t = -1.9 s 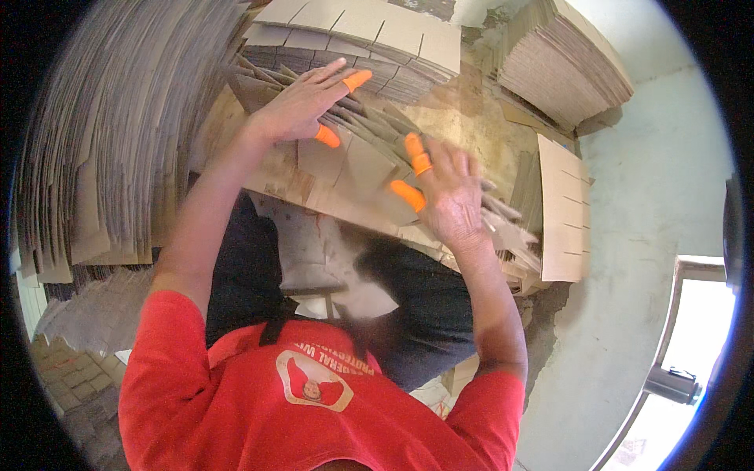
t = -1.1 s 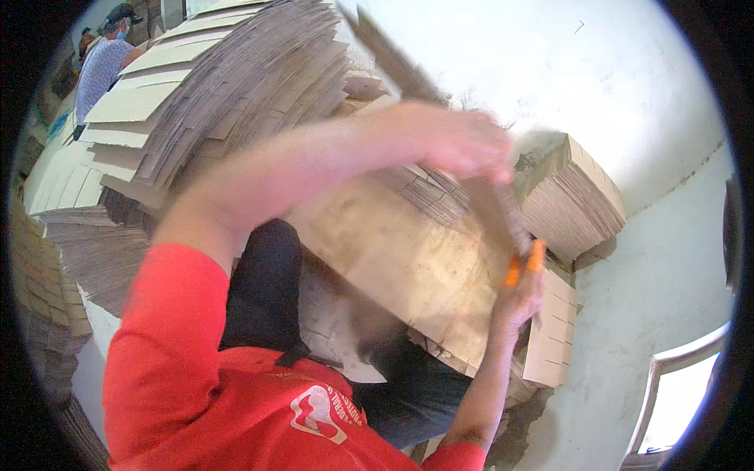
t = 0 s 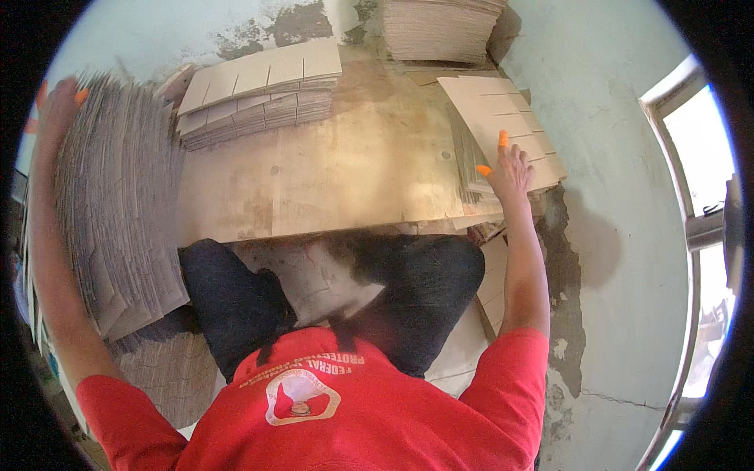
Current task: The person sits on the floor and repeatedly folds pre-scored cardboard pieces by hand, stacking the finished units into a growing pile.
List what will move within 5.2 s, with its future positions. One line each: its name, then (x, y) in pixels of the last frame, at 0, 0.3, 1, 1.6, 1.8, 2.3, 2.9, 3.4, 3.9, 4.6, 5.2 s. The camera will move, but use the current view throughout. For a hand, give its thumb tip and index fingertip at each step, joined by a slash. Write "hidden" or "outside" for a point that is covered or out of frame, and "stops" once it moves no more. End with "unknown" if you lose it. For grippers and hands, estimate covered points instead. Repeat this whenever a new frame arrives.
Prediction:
short slotted cardboard sheet: (501, 130) (530, 128) (356, 110) (347, 115) (363, 110) (418, 80) (395, 101) (410, 85) (418, 75) (414, 77) (403, 82)
long slotted cardboard sheet: (262, 71) (262, 71) (262, 71) (262, 71) (262, 71) (262, 69) (269, 73) (268, 88) (275, 114) (288, 150) (292, 159)
long slotted cardboard sheet: hidden hidden hidden hidden hidden hidden hidden (267, 53) (267, 53) (267, 53) (266, 75)
short slotted cardboard sheet: hidden hidden hidden (503, 117) (455, 93) stops
left hand: (78, 91)/(75, 80) (272, 138)/(264, 121) (306, 135)/(311, 133) (295, 156)/(298, 154) (305, 148)/(311, 146) (288, 81)/(286, 60) (289, 87)/(290, 78) (306, 103)/(316, 87) (327, 139)/(329, 129) (354, 191)/(356, 161) (297, 89)/(296, 81)
right hand: (492, 165)/(507, 139) (521, 149)/(529, 133) (406, 129)/(409, 132) (501, 138)/(509, 125) (442, 124)/(440, 124) (445, 124)/(439, 119) (424, 133)/(428, 138) (424, 137)/(419, 133) (413, 131)/(403, 129) (411, 147)/(399, 134) (397, 151)/(388, 140)

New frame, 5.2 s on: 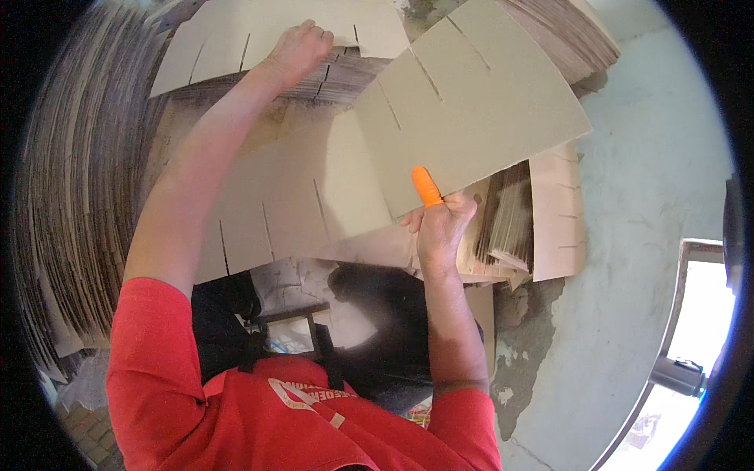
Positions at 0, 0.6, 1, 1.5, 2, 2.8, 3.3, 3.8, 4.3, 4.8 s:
short slotted cardboard sheet: (469, 108) (479, 98) (471, 88) (459, 99) (449, 104) (465, 107) (461, 110) (467, 117) (460, 109) (446, 102)
long slotted cardboard sheet: (289, 194) (301, 205) (291, 252) hidden hidden hidden hidden hidden hidden hidden
long slotted cardboard sheet: (277, 35) (277, 84) (286, 159) (315, 189) (313, 186) (318, 227) hidden hidden hidden hidden
long slotted cardboard sheet: hidden (291, 25) (291, 25) (280, 33) (266, 38) (310, 113) (344, 181) (344, 177) (338, 177) (329, 179)
long slotted cardboard sheet: hidden hidden hidden hidden hidden (288, 22) (287, 38) (282, 34) (281, 30) (303, 39)
left hand: (316, 55)/(317, 43) (345, 107)/(355, 91) (360, 201)/(373, 178) (318, 59)/(318, 34) (314, 41)/(329, 29) (365, 166)/(379, 145) (333, 64)/(335, 29) (309, 38)/(314, 31) (329, 28)/(349, 8) (334, 43)/(358, 14)
right hand: (428, 194)/(421, 176) (436, 188)/(425, 176) (454, 180)/(443, 178) (443, 182)/(433, 176) (433, 189)/(423, 183) (454, 177)/(453, 176) (452, 181)/(457, 189) (455, 186)/(461, 198) (441, 201)/(453, 200) (446, 186)/(446, 190)

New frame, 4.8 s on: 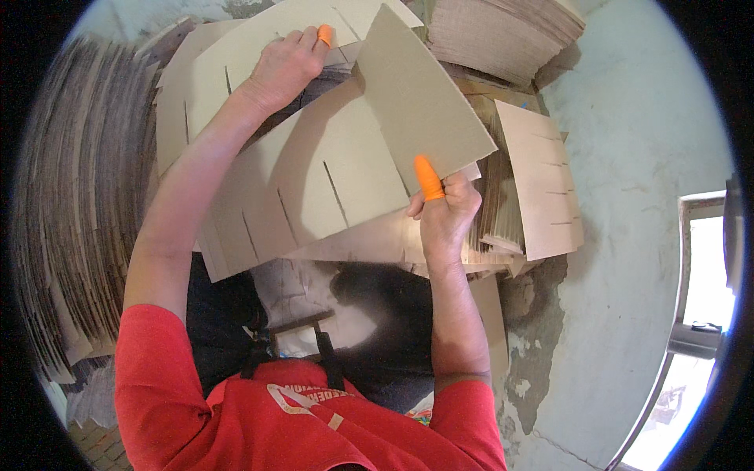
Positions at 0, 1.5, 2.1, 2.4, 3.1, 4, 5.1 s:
short slotted cardboard sheet: (419, 100) (396, 165) (402, 187) stops
long slotted cardboard sheet: hidden hidden (322, 238) (322, 238) (324, 249) (282, 295) (282, 295)
long slotted cardboard sheet: hidden hidden (326, 200) (326, 200) (326, 200) (304, 208) (275, 231)
long slotted cardboard sheet: (312, 183) hidden (239, 229) stops
long slotted cardboard sheet: (277, 59) hidden (297, 142) (297, 142) (297, 142) (297, 142) (238, 143)
long slotted cardboard sheet: (194, 49) (194, 49) (272, 50) (281, 47) (178, 114) stops
short slotted cardboard sheet: (542, 179) (542, 179) (541, 175) (552, 170) (434, 158) (422, 166) (390, 188)
left hand: (304, 58)/(322, 30) (317, 158)/(311, 95) (194, 102)/(214, 47) (193, 85)/(202, 47) (293, 260)/(299, 251) (290, 206)/(287, 202) (267, 129)/(263, 121)
right hand: (422, 175)/(422, 179) (379, 99)/(375, 90) (521, 230)/(543, 196) (549, 237)/(551, 204) (563, 224)/(566, 139) (525, 227)/(536, 157) (470, 240)/(491, 167)

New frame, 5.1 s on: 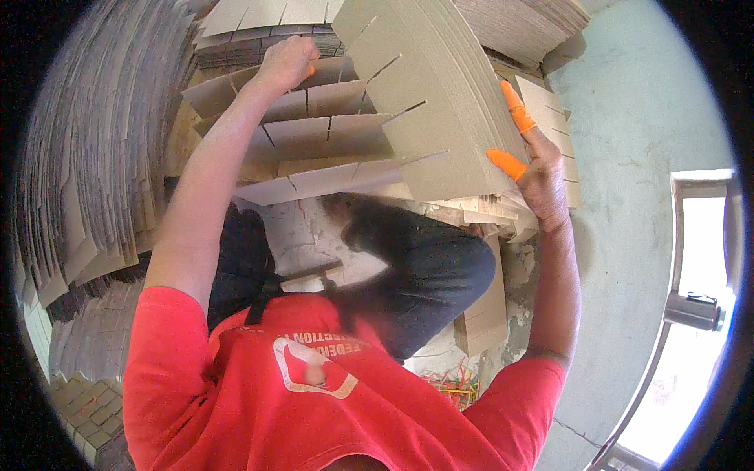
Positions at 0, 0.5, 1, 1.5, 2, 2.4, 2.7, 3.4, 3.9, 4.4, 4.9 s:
long slotted cardboard sheet: (312, 101) (312, 101) (312, 101) (329, 96) (256, 100) stops
long slotted cardboard sheet: (277, 80) (278, 73) (268, 70) (242, 73) stops
short slotted cardboard sheet: (430, 100) (410, 99) (396, 97) (390, 112) (369, 98) stops
short slotted cardboard sheet: (551, 135) (551, 135) (551, 135) (551, 135) (551, 135) (546, 135) (564, 118) (353, 81) (341, 66) (320, 78) (317, 94)
left hand: (308, 68)/(306, 61) (306, 64)/(305, 59) (316, 57)/(315, 45) (314, 83)/(313, 78) (276, 86)/(280, 57) (254, 122)/(257, 94) (255, 137)/(251, 105) (304, 167)/(310, 157) (307, 165)/(312, 155) (312, 165)/(315, 157) (314, 159)/(317, 153)
right hand: (490, 155)/(507, 93) (469, 153)/(474, 91) (456, 144)/(439, 83) (436, 164)/(419, 111) (536, 179)/(549, 138) (540, 177)/(542, 146) (578, 158)/(579, 138) (488, 101)/(495, 50) (466, 109)/(476, 36) (433, 133)/(426, 64) (384, 157)/(362, 106)

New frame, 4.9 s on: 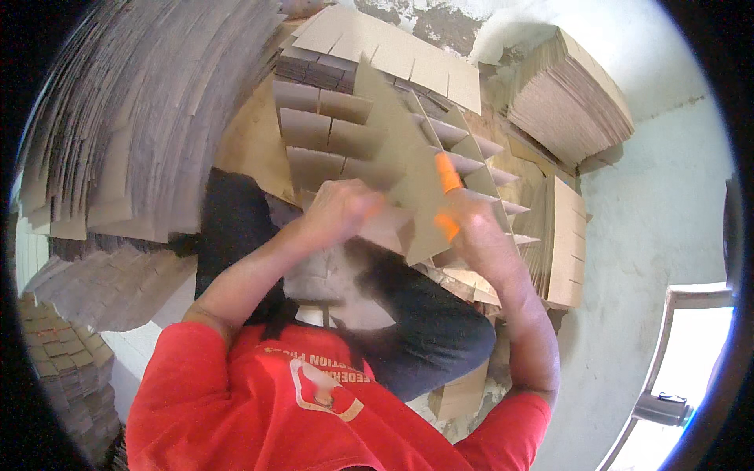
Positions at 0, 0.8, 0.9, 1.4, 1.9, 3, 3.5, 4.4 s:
long slotted cardboard sheet: (389, 227) (393, 226) (393, 226) (378, 223) (371, 225) (351, 217) (347, 220) (344, 224)
short slotted cardboard sheet: (403, 159) (385, 179) stops
short slotted cardboard sheet: (568, 244) (568, 244) (568, 244) (561, 241) (573, 238) (348, 157) (333, 167) (332, 156)
left hand: (369, 209)/(375, 205) (343, 214)/(347, 182) (343, 212)/(346, 180) (325, 200)/(327, 178) (314, 195)/(314, 174) (332, 201)/(336, 192) (335, 200)/(336, 196) (342, 204)/(335, 199)
right hand: (434, 229)/(431, 179) (546, 271)/(566, 246) (552, 268)/(569, 243) (550, 264)/(566, 234) (570, 266)/(579, 253) (473, 172)/(483, 97) (464, 180)/(476, 108) (446, 169)/(450, 101)

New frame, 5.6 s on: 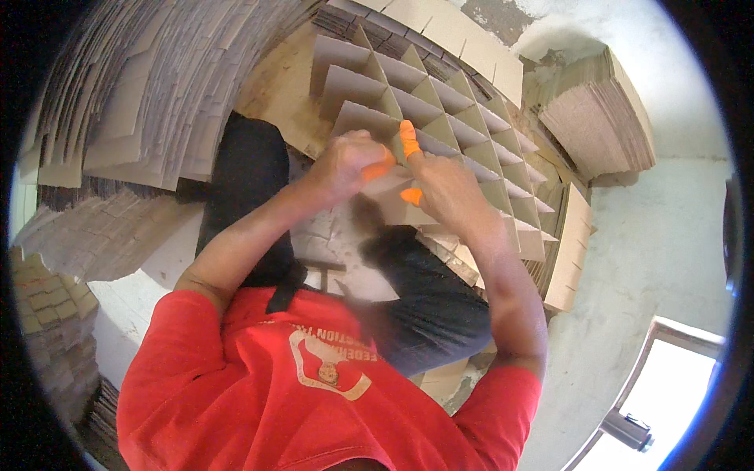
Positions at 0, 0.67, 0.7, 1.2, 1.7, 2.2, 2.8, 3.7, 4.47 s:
long slotted cardboard sheet: (418, 206) (406, 154) (405, 150) hidden hidden hidden hidden hidden hidden
stack of long slotted cardboard sheets: (450, 384) (450, 384) (450, 384) (450, 384) (450, 384) (450, 384) (450, 384) (479, 360) (482, 358)
left hand: (381, 174)/(384, 162) (400, 121)/(426, 107) (405, 120)/(426, 109) unknown
right hand: (413, 191)/(407, 134) (444, 190)/(458, 169) (450, 189)/(461, 171) (550, 228)/(580, 218) (444, 264)/(454, 252) (367, 314)/(385, 298) (411, 355)/(402, 348) (408, 343)/(413, 323) (422, 347)/(429, 332)

